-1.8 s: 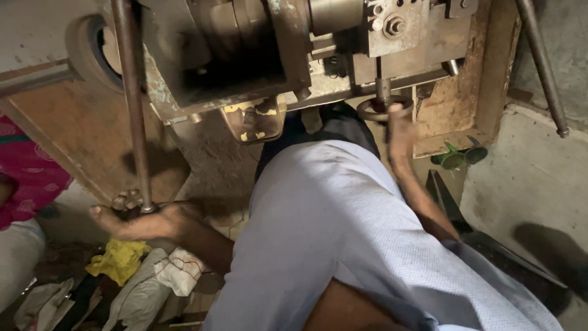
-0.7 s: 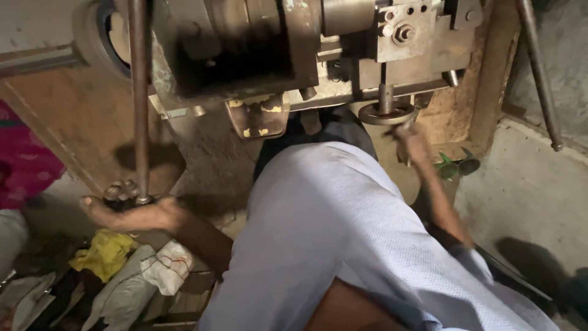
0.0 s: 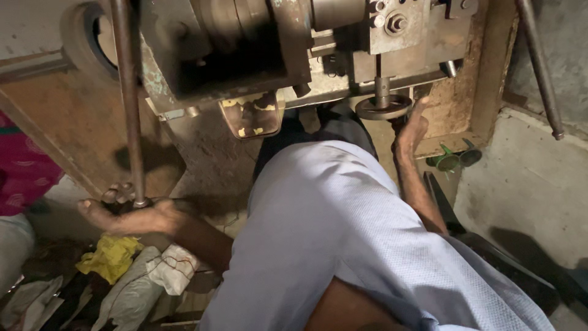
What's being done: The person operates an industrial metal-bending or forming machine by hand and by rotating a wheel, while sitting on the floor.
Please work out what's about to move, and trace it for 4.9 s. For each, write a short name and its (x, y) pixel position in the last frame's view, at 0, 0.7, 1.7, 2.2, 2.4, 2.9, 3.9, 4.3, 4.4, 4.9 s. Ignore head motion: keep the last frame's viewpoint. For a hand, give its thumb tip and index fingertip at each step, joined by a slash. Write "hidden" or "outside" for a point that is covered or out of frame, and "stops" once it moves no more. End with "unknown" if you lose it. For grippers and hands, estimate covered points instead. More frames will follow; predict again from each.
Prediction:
long metal lever: (130, 103) (131, 102) (131, 102) (123, 97) (120, 95) (118, 92) (125, 91) (131, 93) (124, 93) (124, 96)
left hand: (163, 207)/(93, 204) (141, 206)/(95, 203) (154, 198)/(94, 209) (157, 207)/(88, 210) (165, 210)/(90, 217) (87, 223)/(75, 205) (167, 207)/(95, 209) (170, 203)/(108, 217) (109, 214)/(81, 207) (138, 211)/(83, 209)
right hand: (427, 99)/(401, 120) (415, 99)/(398, 124) (362, 119)/(364, 111) (365, 120)/(364, 128) (405, 105)/(386, 121) (423, 101)/(404, 125) (377, 126)/(370, 129) (370, 112)/(371, 108) (354, 120)/(356, 115) (374, 121)/(372, 121)

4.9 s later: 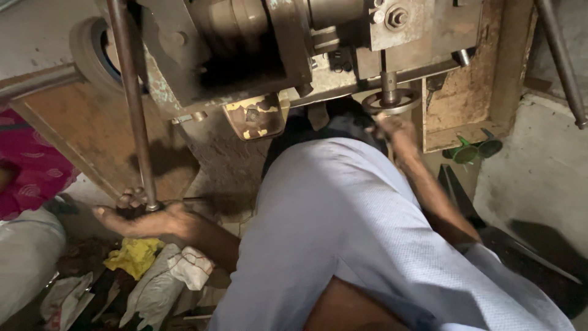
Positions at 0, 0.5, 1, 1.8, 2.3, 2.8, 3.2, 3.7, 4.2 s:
long metal lever: (134, 104) (135, 107) (134, 108) (143, 113) (134, 109) stops
left hand: (151, 213)/(102, 212) (103, 215)/(98, 202) (151, 212)/(108, 208) (189, 213)/(125, 215) (103, 218)/(95, 203) (104, 212)/(104, 200) (172, 209)/(105, 210) (116, 211)/(100, 200) (176, 211)/(108, 209)
right hand: (384, 116)/(382, 117) (437, 95)/(410, 112) (428, 94)/(408, 116) (382, 116)/(379, 112) (403, 111)/(400, 113) (425, 98)/(402, 115) (437, 94)/(415, 120) (387, 107)/(384, 124) (371, 125)/(373, 125)

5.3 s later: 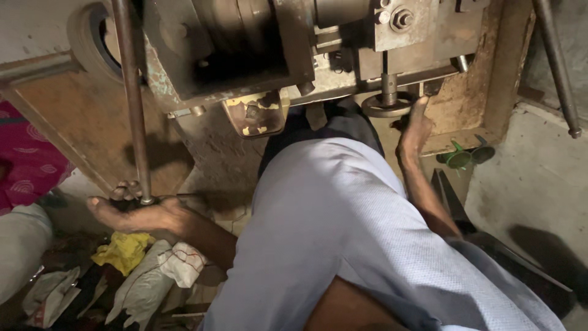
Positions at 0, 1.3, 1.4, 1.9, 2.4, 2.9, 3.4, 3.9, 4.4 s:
long metal lever: (133, 101) (133, 105) (135, 103) (138, 102) (137, 102) (135, 106) (135, 106) (137, 107) (144, 106)
left hand: (126, 207)/(92, 197) (97, 205)/(97, 190) (135, 204)/(98, 194) (173, 199)/(110, 203) (169, 203)/(100, 202) (123, 209)/(94, 199) (149, 208)/(101, 200) (168, 206)/(103, 200) (165, 199)/(118, 199)
right hand: (420, 102)/(398, 112) (398, 111)/(395, 116) (399, 122)/(393, 126) (370, 116)/(370, 116) (375, 119)/(375, 121) (436, 97)/(410, 120) (442, 94)/(413, 116) (379, 107)/(379, 117) (384, 108)/(389, 107)

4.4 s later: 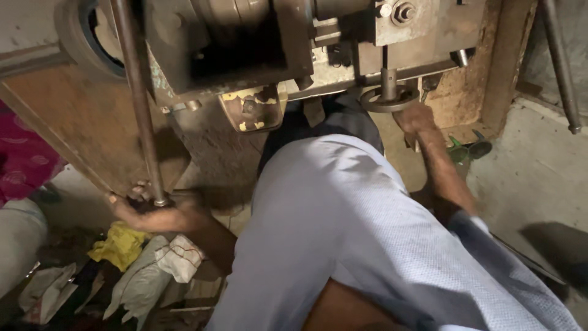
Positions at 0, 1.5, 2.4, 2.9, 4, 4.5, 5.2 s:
left hand: (162, 196)/(115, 197) (99, 206)/(87, 193) (175, 198)/(117, 207) (158, 202)/(97, 200) (100, 207)/(88, 195) (100, 203)/(86, 193) (169, 193)/(107, 207)
right hand: (384, 104)/(389, 102) (444, 89)/(420, 113) (371, 114)/(375, 122) (388, 117)/(381, 118) (439, 92)/(417, 114) (362, 106)/(366, 109) (379, 106)/(385, 105)

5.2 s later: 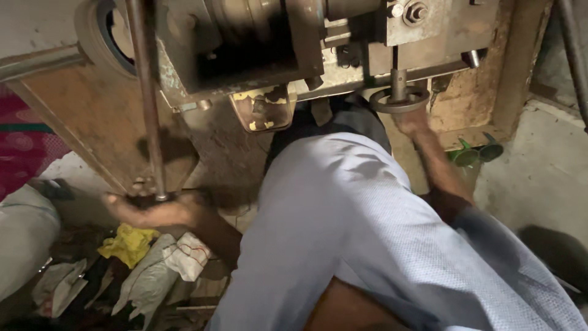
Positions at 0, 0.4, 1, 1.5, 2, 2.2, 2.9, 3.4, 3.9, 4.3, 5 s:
long metal lever: (149, 99) (144, 101) (142, 100) (143, 102) (140, 102) (142, 102) (137, 102) (139, 103) stops
left hand: (174, 190)/(113, 203) (107, 204)/(95, 189) (107, 202)/(94, 191) (109, 203)/(96, 191) (175, 200)/(108, 195) (183, 204)/(119, 198) (151, 203)/(101, 196) (176, 200)/(107, 200) (172, 200)/(109, 198) (130, 202)/(100, 193) (181, 196)/(113, 201)
right hand: (383, 106)/(390, 105) (403, 109)/(402, 105) (444, 93)/(419, 115) (435, 94)/(414, 117) (405, 114)/(402, 120) (373, 115)/(377, 116) (380, 115)/(384, 113) (441, 96)/(411, 105) (443, 93)/(413, 106) (368, 110)/(369, 117) (379, 103)/(385, 102)

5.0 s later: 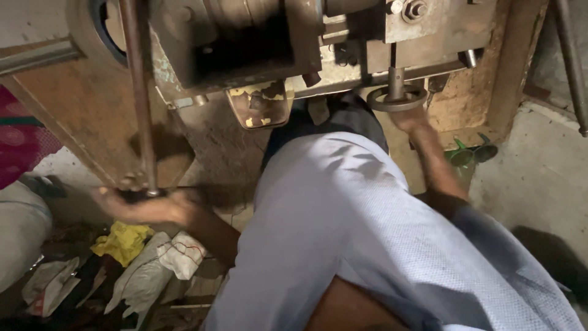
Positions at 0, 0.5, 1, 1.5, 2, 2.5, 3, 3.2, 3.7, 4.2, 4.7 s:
left hand: (179, 192)/(109, 195) (101, 198)/(85, 186) (101, 198)/(86, 183) (139, 197)/(98, 184) (126, 195)/(91, 185) (174, 197)/(114, 190) (95, 201)/(82, 185) (137, 196)/(91, 190) (128, 201)/(92, 191) (144, 197)/(97, 190) (124, 199)/(92, 188)
right hand: (378, 102)/(384, 100) (376, 111)/(377, 111) (444, 93)/(414, 108) (449, 87)/(420, 103) (381, 99)/(382, 104) (386, 106)/(388, 103) (393, 108)/(392, 108) (378, 114)/(378, 116) (444, 93)/(417, 114) (441, 92)/(418, 117) (401, 109)/(397, 118)

